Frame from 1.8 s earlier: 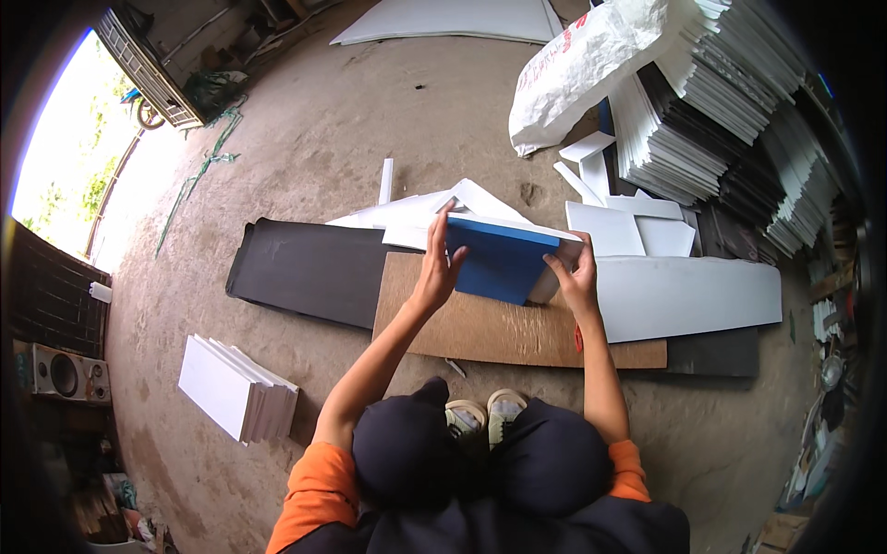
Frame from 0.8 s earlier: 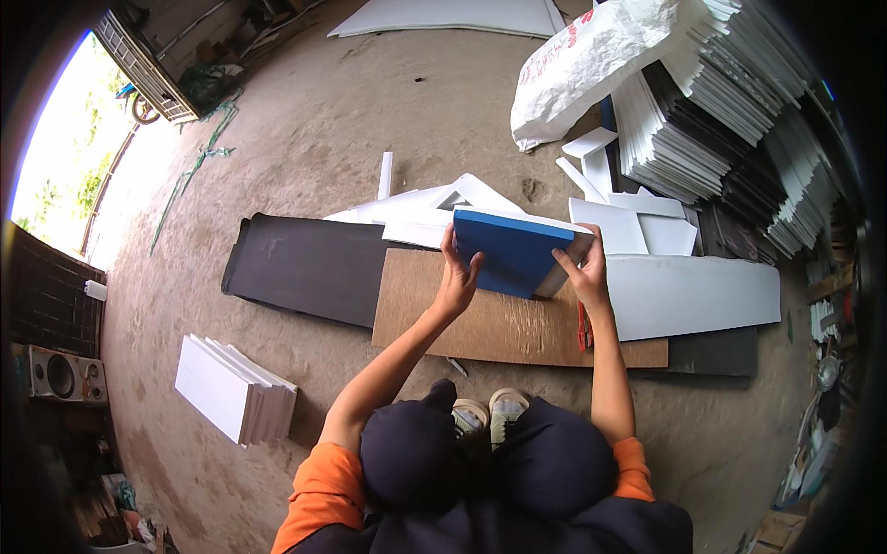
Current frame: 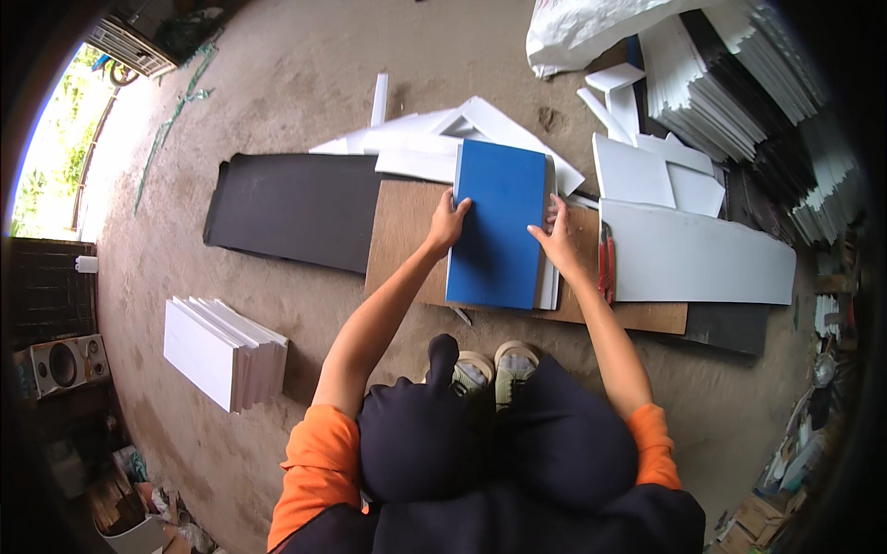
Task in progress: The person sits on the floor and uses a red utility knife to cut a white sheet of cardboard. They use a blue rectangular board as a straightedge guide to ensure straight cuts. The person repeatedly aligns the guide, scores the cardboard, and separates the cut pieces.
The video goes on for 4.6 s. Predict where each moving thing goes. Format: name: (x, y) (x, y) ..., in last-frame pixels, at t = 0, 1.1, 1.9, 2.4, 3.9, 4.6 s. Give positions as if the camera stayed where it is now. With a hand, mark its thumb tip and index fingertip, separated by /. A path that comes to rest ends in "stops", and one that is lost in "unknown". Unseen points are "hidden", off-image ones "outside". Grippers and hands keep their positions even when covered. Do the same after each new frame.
blue rectangular board: (498, 224) (506, 230) (507, 231) (507, 231) (488, 253) (501, 248)
left hand: (468, 200)/(454, 187) (472, 229)/(468, 198) (473, 230)/(468, 199) (472, 232)/(469, 201) (461, 237)/(433, 207) (477, 226)/(464, 192)
right hand: (530, 227)/(553, 194) (542, 236)/(554, 201) (545, 235)/(553, 202) (544, 235)/(550, 203) (522, 255)/(539, 218) (533, 255)/(556, 221)

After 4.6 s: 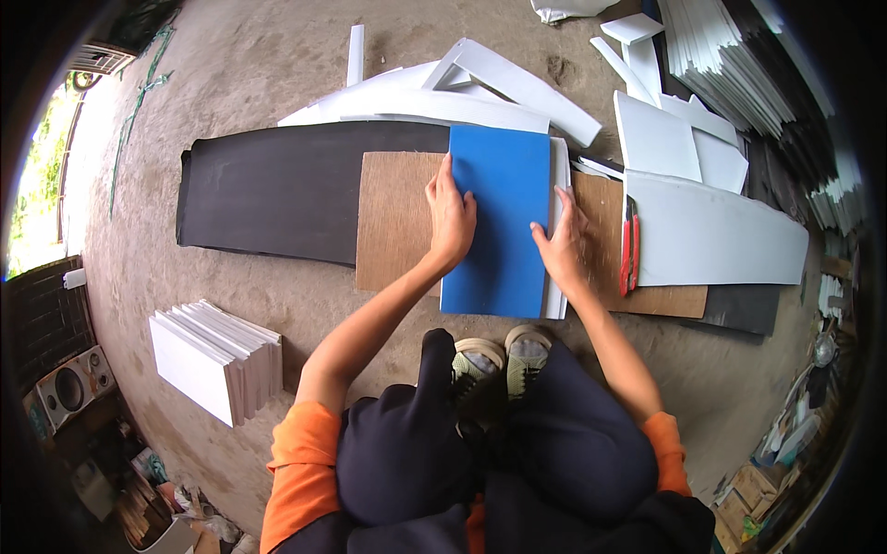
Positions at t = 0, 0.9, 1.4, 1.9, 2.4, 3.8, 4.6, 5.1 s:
blue rectangular board: (498, 222) (505, 201) (504, 207) (498, 208) (503, 229) (500, 203) (506, 169) hidden
white cardboard sheet: (557, 222) (564, 200) (564, 210) (558, 197) (562, 220) (565, 235) (559, 166) hidden
red utility knife: (629, 248) (629, 248) (629, 248) (629, 248) (629, 248) (550, 145) (570, 211) (575, 288)
left hand: (468, 196)/(449, 157) (475, 187)/(452, 149) (469, 234)/(452, 194) (520, 141)/(511, 105) (536, 156)/(528, 128) (518, 307)/(537, 232) (524, 271)/(540, 195) unknown
right hand: (535, 227)/(562, 187) (540, 199)/(560, 158) (537, 203)/(560, 164) (528, 202)/(554, 165) (550, 221)/(570, 190) (547, 152)/(553, 149) (565, 200)/(566, 193) (571, 289)/(577, 282)

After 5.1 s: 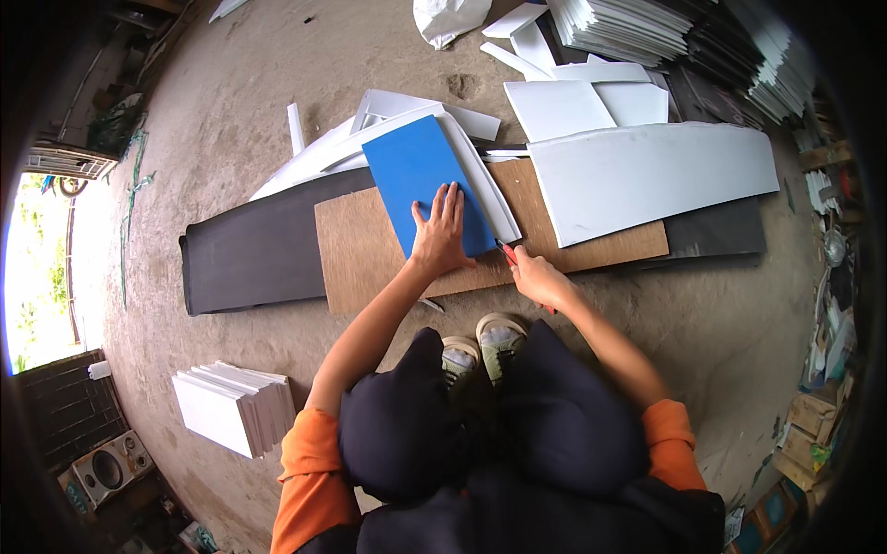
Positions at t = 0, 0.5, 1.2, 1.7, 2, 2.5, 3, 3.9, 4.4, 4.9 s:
blue rectangular board: hidden hidden (426, 196) (431, 198) (427, 198) (423, 218) (424, 216) (424, 214) (420, 200) (417, 183)
white cardboard sheet: hidden hidden (476, 179) (475, 176) (468, 171) (467, 192) (489, 234) (467, 184) (464, 177) (468, 169)
red utility knife: (517, 265) (512, 265) (509, 178) (485, 170) (477, 167) (475, 184) (444, 155) (483, 219) (480, 212) (499, 237)
right hand: (515, 266)/(521, 260) (514, 277)/(520, 265) (503, 180)/(504, 179) (481, 180)/(487, 170) (475, 177)/(484, 167) (474, 197)/(484, 186) (444, 163)/(454, 158) (483, 218)/(486, 212) (478, 211)/(482, 204) (501, 237)/(503, 227)

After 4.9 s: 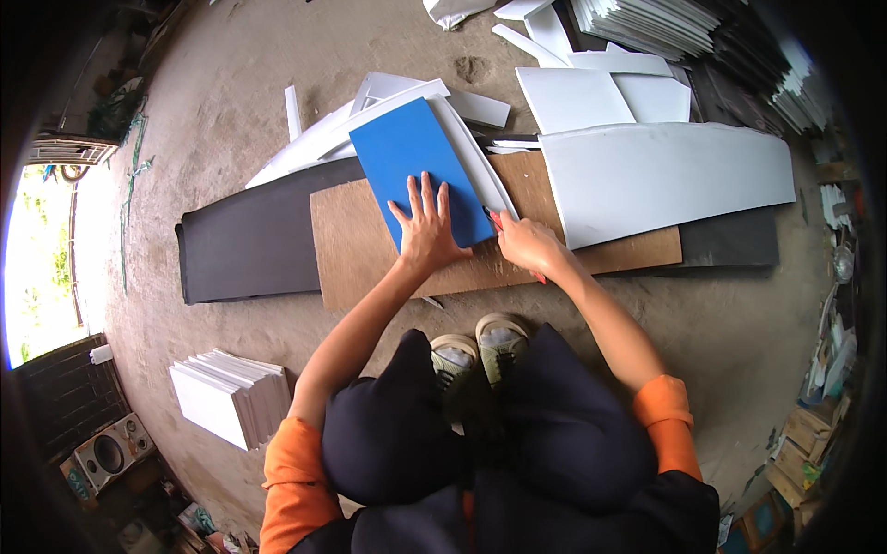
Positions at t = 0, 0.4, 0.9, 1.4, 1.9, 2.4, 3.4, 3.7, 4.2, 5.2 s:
blue rectangular board: (419, 173) (419, 171) (417, 176) (400, 177) (351, 190) stops
white cardboard sheet: (474, 159) (476, 163) (474, 161) (469, 162) (461, 127) (565, 112) (482, 205) (486, 186) stops
red utility knife: (504, 234) (516, 257) (510, 158) (509, 144) (591, 136) (750, 182) (621, 223) (629, 222) (631, 172) (584, 169)
left hand: (469, 253)/(442, 184) (469, 247)/(444, 180) (485, 213)/(477, 179) (464, 212)/(450, 195) (383, 119)/(396, 126) (432, 65)/(459, 86) (472, 136)/(479, 101) (484, 122)/(481, 94) (487, 113)/(501, 91) (504, 107)/(506, 81)
right hand: (507, 234)/(510, 223) (517, 265)/(523, 252) (504, 172)/(515, 150) (485, 163)/(507, 134) (554, 138)/(575, 114) (709, 208)/(680, 151) (627, 227)/(611, 180) (636, 235)/(646, 176) (627, 194)/(626, 206) (585, 197)/(600, 205)

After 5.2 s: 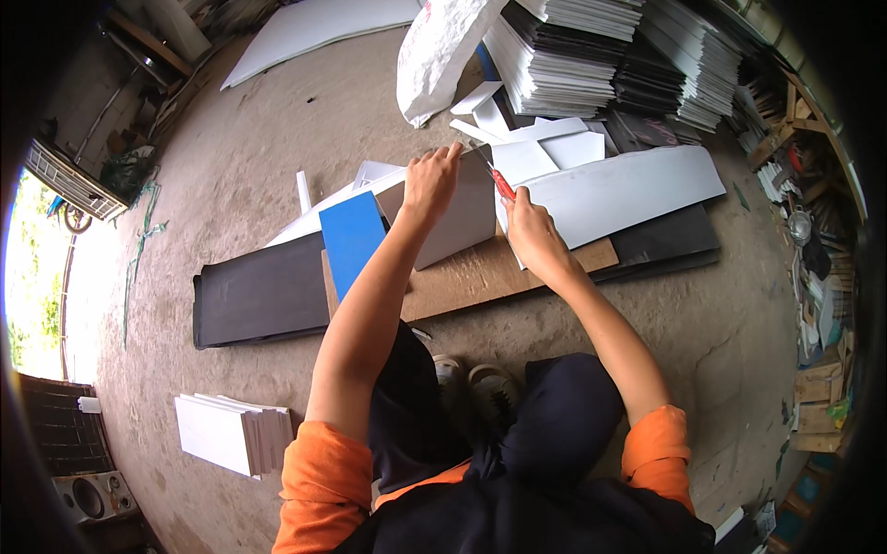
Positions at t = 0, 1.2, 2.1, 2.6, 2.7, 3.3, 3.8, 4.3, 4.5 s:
red utility knife: (503, 186) (496, 188) (491, 196) (496, 208) (496, 209) (491, 203) (501, 211) (489, 211) (491, 214)
left hand: (456, 165)/(455, 149) (461, 180)/(459, 166) (482, 172)/(468, 157) (485, 172)/(466, 162) (487, 173)/(468, 163) (475, 179)/(465, 167) (475, 176)/(466, 162) stops
right hand: (506, 200)/(520, 207) (497, 205)/(511, 206) (504, 218)/(509, 213) (502, 220)/(514, 225) (498, 219)/(512, 224) (497, 218)/(508, 219) (509, 224)/(520, 230) (491, 222)/(501, 228) (492, 225)/(503, 233)

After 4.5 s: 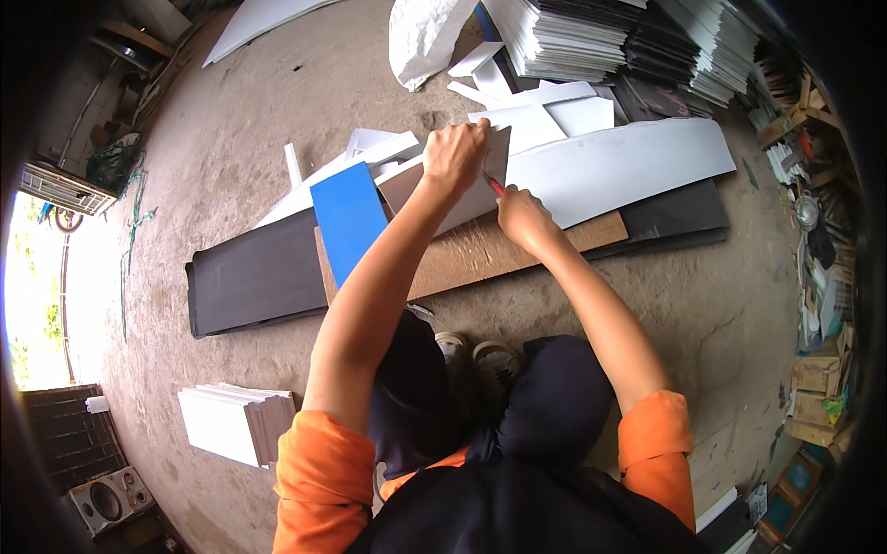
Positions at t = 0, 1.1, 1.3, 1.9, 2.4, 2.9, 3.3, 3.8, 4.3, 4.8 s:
white cardboard sheet: (457, 197) (457, 198) (458, 199) (459, 196) (458, 195) (462, 195) (461, 192) (438, 196) (346, 203) (230, 334)
red utility knife: (498, 187) (485, 188) (491, 195) (491, 201) (493, 213) (497, 217) (494, 231) (505, 244) (491, 223) hidden
left hand: (479, 149)/(477, 131) (469, 145)/(468, 135) (469, 142)/(470, 132) (477, 150)/(476, 137) (483, 151)/(477, 140) (479, 151)/(479, 139) (478, 149)/(473, 139) (465, 143)/(450, 121) (262, 201)/(264, 203) (260, 405)/(242, 389)
right hand: (499, 199)/(510, 207) (494, 207)/(497, 205) (499, 206)/(507, 210) (503, 217)/(507, 219) (500, 223)/(503, 224) (505, 228)/(509, 229) (497, 239)/(504, 237) (508, 255)/(517, 251) (504, 241)/(512, 225) (300, 315)/(298, 291)

